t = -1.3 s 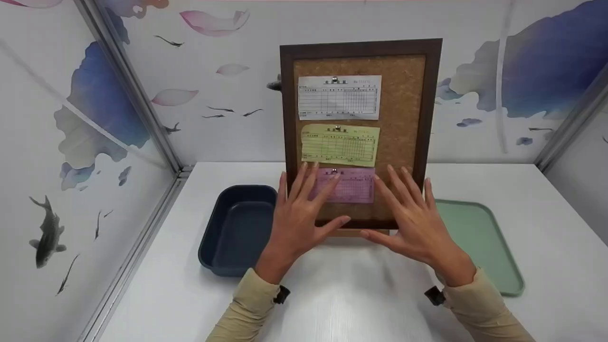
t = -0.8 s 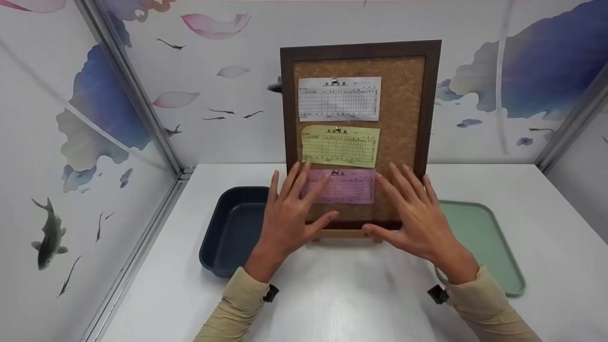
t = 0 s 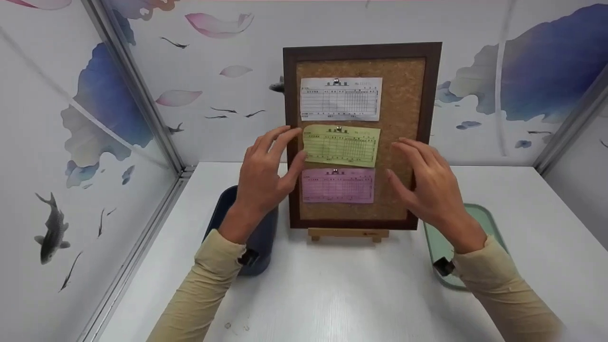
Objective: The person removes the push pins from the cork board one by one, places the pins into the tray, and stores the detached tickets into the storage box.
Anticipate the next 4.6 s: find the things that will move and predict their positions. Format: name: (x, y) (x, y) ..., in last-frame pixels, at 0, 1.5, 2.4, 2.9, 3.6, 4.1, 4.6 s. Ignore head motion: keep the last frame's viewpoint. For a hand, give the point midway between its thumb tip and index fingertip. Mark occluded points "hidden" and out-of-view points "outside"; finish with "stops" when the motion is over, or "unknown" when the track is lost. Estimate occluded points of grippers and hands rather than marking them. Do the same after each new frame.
white paper ticket: (341, 100) (341, 100) (333, 99) stops
left hand: (308, 145) (310, 95) stops
right hand: (393, 162) (360, 109) (343, 94) (344, 89) stops

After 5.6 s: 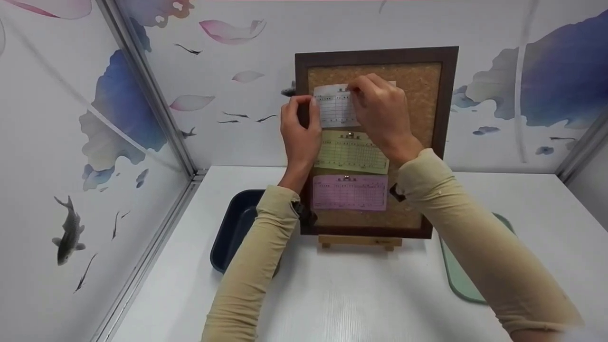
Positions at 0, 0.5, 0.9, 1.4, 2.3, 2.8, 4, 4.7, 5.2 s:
white paper ticket: (347, 105) (348, 107) (338, 110) (315, 120) (311, 175) (298, 184) (256, 227) (259, 236) (260, 240)
metal push pin: (349, 87) (352, 89) (356, 92) (372, 108) (427, 151) (464, 176) (468, 195) (467, 222) (468, 232)
left hand: (321, 102) (319, 104) (306, 104) (289, 114) (287, 146) (279, 154) (269, 192) (265, 210) (268, 214)
right hand: (356, 91) (361, 94) (363, 98) (379, 111) (435, 156) (472, 179) (474, 197) (471, 219) (471, 231)

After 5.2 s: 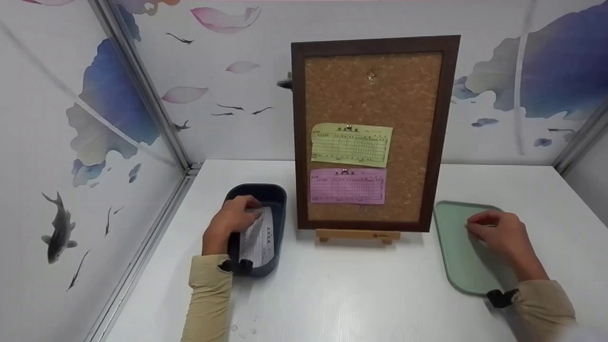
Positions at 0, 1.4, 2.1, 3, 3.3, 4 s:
left hand: (265, 209) (299, 180) (312, 161) (319, 143) stops
right hand: (469, 224) (473, 200) (448, 180) (392, 170) (381, 158) (360, 139)

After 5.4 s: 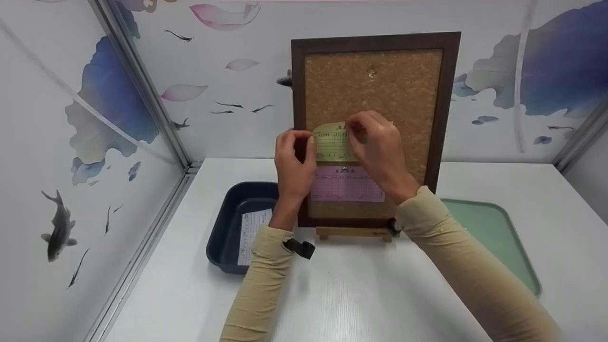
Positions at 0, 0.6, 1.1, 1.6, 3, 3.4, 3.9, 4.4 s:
yellow paper ticket: (342, 143) (342, 143) (341, 142) (342, 143) (341, 142) (329, 147) (318, 150) (307, 155)
metal push pin: (347, 123) (346, 124) (346, 123) (349, 124) (380, 127) (397, 134) (421, 147) (444, 162)
left hand: (317, 139) (317, 139) (317, 139) (317, 139) (307, 140) (296, 145) (284, 152) (272, 155)
right hand: (352, 129) (351, 128) (352, 127) (354, 128) (385, 132) (401, 138) (428, 151) (452, 166)

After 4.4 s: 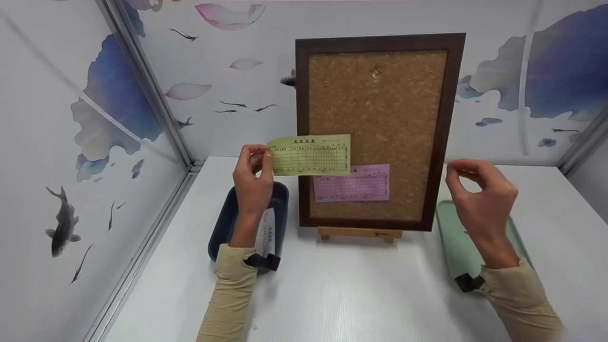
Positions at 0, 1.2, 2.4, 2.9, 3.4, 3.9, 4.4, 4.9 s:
yellow paper ticket: (310, 155) (299, 178) (281, 206) (271, 214) (255, 231) stops
metal push pin: (447, 163) (469, 188) (467, 211) (469, 224) (471, 229) stops
left hand: (275, 154) (263, 167) (253, 187) (244, 191) (240, 201) (254, 199) (266, 195) (298, 176)
right hand: (455, 167) (474, 191) (470, 210) (471, 221) (474, 227) (474, 227) (474, 224) (470, 205)

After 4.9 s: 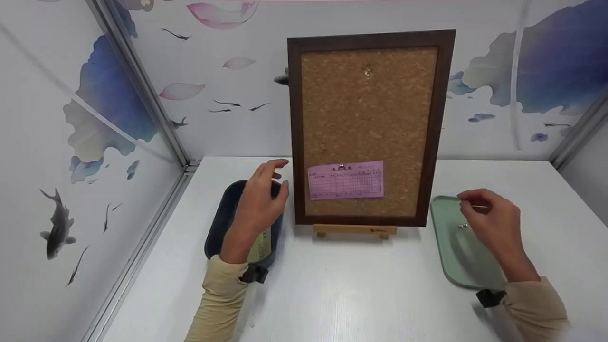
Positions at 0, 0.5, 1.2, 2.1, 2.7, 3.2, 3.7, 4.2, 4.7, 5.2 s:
left hand: (292, 174) (308, 177) (313, 175) stops
right hand: (463, 200) (439, 190) (393, 191) (355, 178) (348, 175) (344, 172) stops

